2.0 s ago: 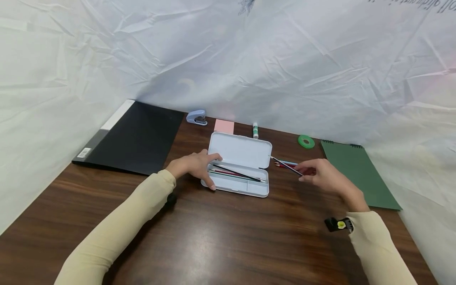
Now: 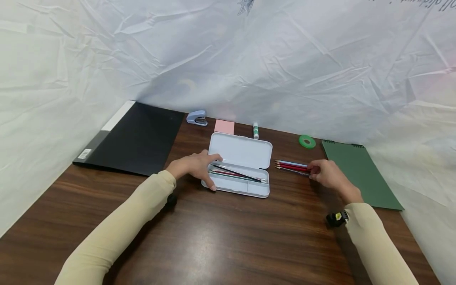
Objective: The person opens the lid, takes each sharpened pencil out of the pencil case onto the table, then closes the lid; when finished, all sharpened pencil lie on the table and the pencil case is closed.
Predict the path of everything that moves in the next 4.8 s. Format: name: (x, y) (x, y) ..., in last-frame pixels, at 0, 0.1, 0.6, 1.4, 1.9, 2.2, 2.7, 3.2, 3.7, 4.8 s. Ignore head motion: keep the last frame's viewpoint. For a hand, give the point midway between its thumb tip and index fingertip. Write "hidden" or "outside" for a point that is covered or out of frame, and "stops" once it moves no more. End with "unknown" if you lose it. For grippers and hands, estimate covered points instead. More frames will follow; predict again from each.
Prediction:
black pencil: (239, 173) (239, 173) (239, 173) (239, 173) (239, 173) (239, 173) (234, 171) (236, 172) (248, 169) (299, 178)
right hand: (313, 174) (313, 173) (313, 171) (301, 164) (257, 169) (246, 173) (240, 171) (238, 173) (257, 172) (310, 184)

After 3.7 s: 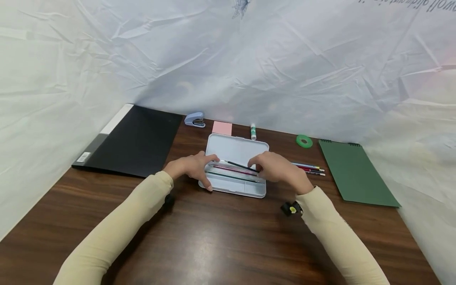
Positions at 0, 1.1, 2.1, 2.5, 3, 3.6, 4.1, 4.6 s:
black pencil: (246, 168) (295, 176) (292, 176) (295, 172) stops
right hand: (255, 172) (307, 182) (308, 177) (310, 174) (311, 172) (311, 171) (301, 161) (256, 168)

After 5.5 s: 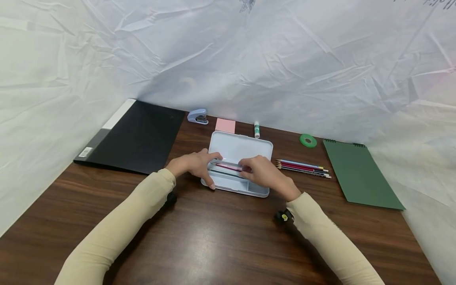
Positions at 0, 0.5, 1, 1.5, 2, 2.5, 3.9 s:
red pencil: (235, 169) (235, 174) (234, 174) (234, 175) (234, 176) (234, 176) (266, 170)
right hand: (239, 173) (235, 177) (237, 177) (236, 179) (236, 179) (236, 177) (273, 175)

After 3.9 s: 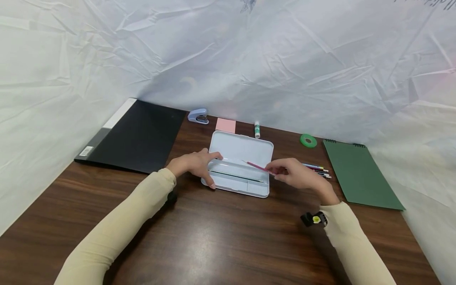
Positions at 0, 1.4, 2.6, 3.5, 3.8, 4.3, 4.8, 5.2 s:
red pencil: (266, 170) (298, 177) (299, 173) (300, 172) stops
right hand: (273, 174) (311, 178) (313, 174) (314, 171) (298, 162) (251, 171) (239, 177) (239, 178)

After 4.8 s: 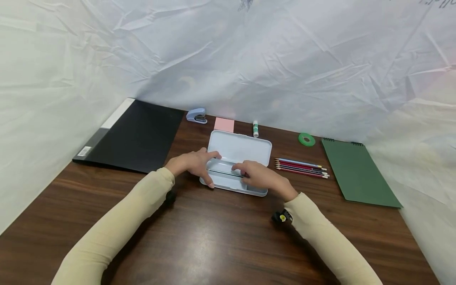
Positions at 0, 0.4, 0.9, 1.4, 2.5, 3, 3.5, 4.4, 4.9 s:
green pencil: (234, 175) (234, 176) (234, 175) (234, 174) (277, 177) (295, 178) stops
right hand: (237, 177) (238, 178) (238, 177) (238, 176) (288, 176) (310, 179) (310, 178) (309, 176) (309, 174)

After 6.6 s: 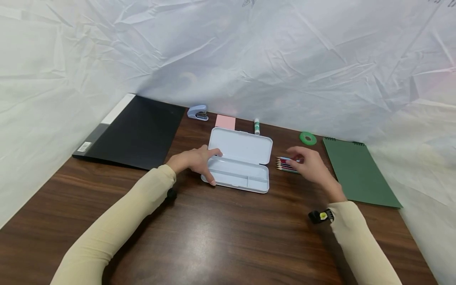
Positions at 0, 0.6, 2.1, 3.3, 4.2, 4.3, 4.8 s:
black and white pencil: (237, 174) (237, 174) (248, 166) (298, 180) (299, 177) stops
right hand: (290, 158) (238, 175) (254, 168) (308, 183) (313, 177) stops

